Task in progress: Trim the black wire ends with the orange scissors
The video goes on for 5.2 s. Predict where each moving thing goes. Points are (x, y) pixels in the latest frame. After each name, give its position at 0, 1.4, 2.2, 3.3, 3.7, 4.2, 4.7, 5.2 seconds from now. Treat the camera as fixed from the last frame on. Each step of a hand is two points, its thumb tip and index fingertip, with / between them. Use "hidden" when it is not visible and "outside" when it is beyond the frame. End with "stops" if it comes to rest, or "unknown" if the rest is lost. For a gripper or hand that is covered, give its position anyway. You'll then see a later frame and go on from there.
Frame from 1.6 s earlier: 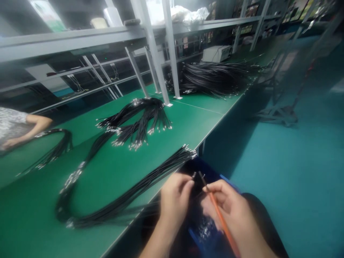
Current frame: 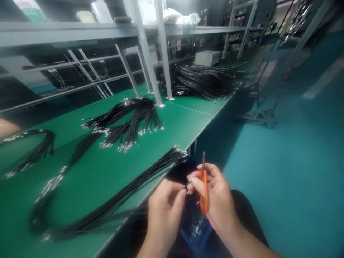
orange scissors: (204, 185) (195, 186) (195, 183) (193, 202) (194, 211) (194, 210) stops
black wire: (187, 186) (176, 182) (177, 181) (171, 179) (173, 180) (176, 179) stops
left hand: (185, 191)/(188, 195) (173, 179)/(175, 179) (180, 187)/(180, 192) (172, 184)/(172, 188) (174, 186)/(174, 187) (176, 185)/(178, 187) stops
right hand: (191, 176)/(199, 169) (184, 179)/(190, 172) (181, 173)/(190, 166) (186, 194)/(188, 184) (172, 202)/(179, 199) (171, 198)/(181, 198) (177, 208)/(184, 203) (178, 198)/(183, 201)

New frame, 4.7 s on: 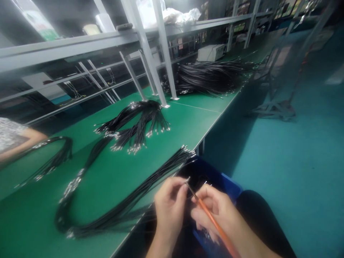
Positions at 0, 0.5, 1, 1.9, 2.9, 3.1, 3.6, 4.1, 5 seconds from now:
orange scissors: (210, 215) (209, 213) (215, 202) (218, 209) (206, 191) (197, 200) (223, 185) (220, 175) (212, 186)
black wire: (186, 181) (188, 181) (187, 180) (181, 180) (168, 209) hidden hidden hidden hidden
black wire: hidden hidden hidden hidden hidden hidden (199, 177) (199, 183) (194, 189)
left hand: (186, 185)/(187, 185) (186, 185)/(189, 186) (186, 186)/(188, 186) (182, 185)/(182, 188) (200, 200)/(207, 201) (172, 180)/(175, 177) (194, 180)/(200, 179) (196, 188)/(199, 192) (196, 194)/(199, 199)
right hand: (189, 209)/(195, 204) (188, 199)/(194, 202) (193, 193)/(202, 185) (200, 224)/(199, 205) (197, 186)/(198, 180) (197, 195)/(196, 193) (205, 177)/(214, 167) (208, 167)/(214, 163) (197, 180)/(203, 172)

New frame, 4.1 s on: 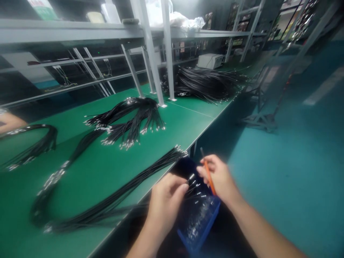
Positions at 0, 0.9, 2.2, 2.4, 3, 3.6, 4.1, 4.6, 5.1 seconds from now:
orange scissors: (209, 174) (200, 184) (195, 187) (196, 185) (191, 194) (189, 189) (186, 187) (190, 212) (191, 209)
black wire: (189, 181) (184, 186) (179, 182) (177, 180) (177, 180) (177, 179) (175, 178) (169, 176) (174, 179)
left hand: (186, 186)/(188, 189) (185, 191)/(187, 196) (178, 186)/(178, 183) (178, 188)/(179, 193) (177, 188)/(178, 193) (172, 184)/(177, 178) (176, 184)/(177, 190) (170, 181)/(171, 182) (175, 183)/(177, 187)
right hand: (198, 167)/(204, 164) (188, 178)/(194, 170) (185, 180)/(190, 174) (184, 176)/(189, 170) (183, 184)/(187, 173) (184, 187)/(181, 180) (181, 184)/(179, 177) (171, 211)/(177, 203) (170, 197)/(177, 197)

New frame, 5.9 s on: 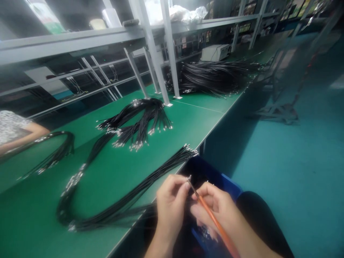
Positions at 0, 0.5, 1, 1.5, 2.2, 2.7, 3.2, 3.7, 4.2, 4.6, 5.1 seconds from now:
orange scissors: (211, 214) (209, 211) (223, 205) (220, 189) (223, 198) (219, 194) (230, 204) (201, 200) (244, 177) (224, 186) (223, 184)
black wire: (188, 179) (189, 179) (193, 174) (198, 180) (190, 175) (191, 178) (205, 186) hidden hidden hidden hidden
left hand: (188, 184)/(190, 185) (188, 183)/(190, 185) (189, 179)/(192, 179) (195, 184)/(196, 186) (189, 180)/(188, 185) (190, 183)/(189, 187) (201, 191)/(204, 196) (161, 177)/(162, 179) (193, 179)/(192, 181) (195, 181)/(198, 180) (198, 188)/(202, 190)
right hand: (189, 205)/(196, 202) (188, 198)/(194, 200) (201, 196)/(210, 189) (201, 177)/(209, 168) (208, 208)/(203, 195) (204, 201)/(199, 195) (207, 209)/(207, 196) (199, 191)/(198, 188) (225, 164)/(232, 157) (206, 177)/(213, 168) (206, 174)/(214, 165)

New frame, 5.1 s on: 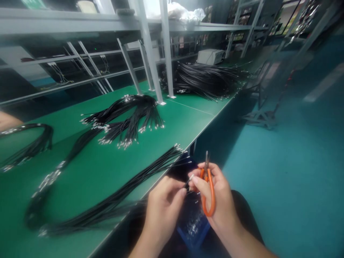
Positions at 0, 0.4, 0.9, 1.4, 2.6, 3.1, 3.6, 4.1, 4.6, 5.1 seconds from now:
orange scissors: (207, 185) (204, 183) (196, 188) (194, 186) (192, 185) (190, 185) (191, 184) (193, 183) (190, 185) (184, 188)
black wire: (187, 184) (185, 185) (181, 180) (179, 179) (171, 176) (174, 176) (170, 176) (173, 178) (171, 179) (171, 180)
left hand: (185, 189)/(188, 191) (184, 189)/(188, 191) (180, 178)/(180, 184) (178, 179)/(175, 184) (164, 177)/(170, 172) (169, 178)/(172, 173) (162, 178)/(169, 172) (172, 183)/(175, 188) (171, 184)/(171, 190) (173, 187)/(173, 188)
right hand: (192, 176)/(200, 166) (192, 176)/(197, 169) (181, 180)/(189, 171) (183, 178)/(187, 170) (181, 178)/(185, 169) (178, 177)/(184, 169) (179, 176)/(185, 168) (180, 173)/(185, 167) (174, 176)/(184, 168) (177, 184)/(173, 176)

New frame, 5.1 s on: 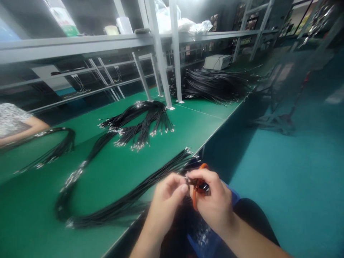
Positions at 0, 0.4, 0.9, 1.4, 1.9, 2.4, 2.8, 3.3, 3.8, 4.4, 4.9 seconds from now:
orange scissors: (199, 186) (200, 190) (205, 210) (205, 208) (213, 208) (209, 211) (210, 209) (218, 190) (214, 190) (220, 194) (218, 191)
black wire: (186, 179) (188, 180) (181, 174) (186, 177) (187, 178) (189, 178) (190, 177) (198, 181) (196, 181) (191, 180) (191, 181)
left hand: (188, 185)/(188, 187) (186, 184)/(187, 189) (182, 178)/(184, 180) (186, 182)/(188, 186) (187, 182)/(189, 182) (189, 183)/(191, 185) (189, 181)/(191, 184) (196, 183)/(196, 189) (196, 184)/(194, 191) (193, 185)/(189, 190) (194, 185)/(189, 189)
right hand: (191, 183)/(189, 174) (197, 188)/(193, 177) (186, 207)/(190, 201) (184, 197)/(188, 196) (191, 202)/(196, 201) (188, 200)/(194, 198) (189, 202)/(195, 200) (200, 180)/(209, 171) (196, 179)/(205, 171) (208, 203)/(200, 196) (206, 199)/(199, 195)

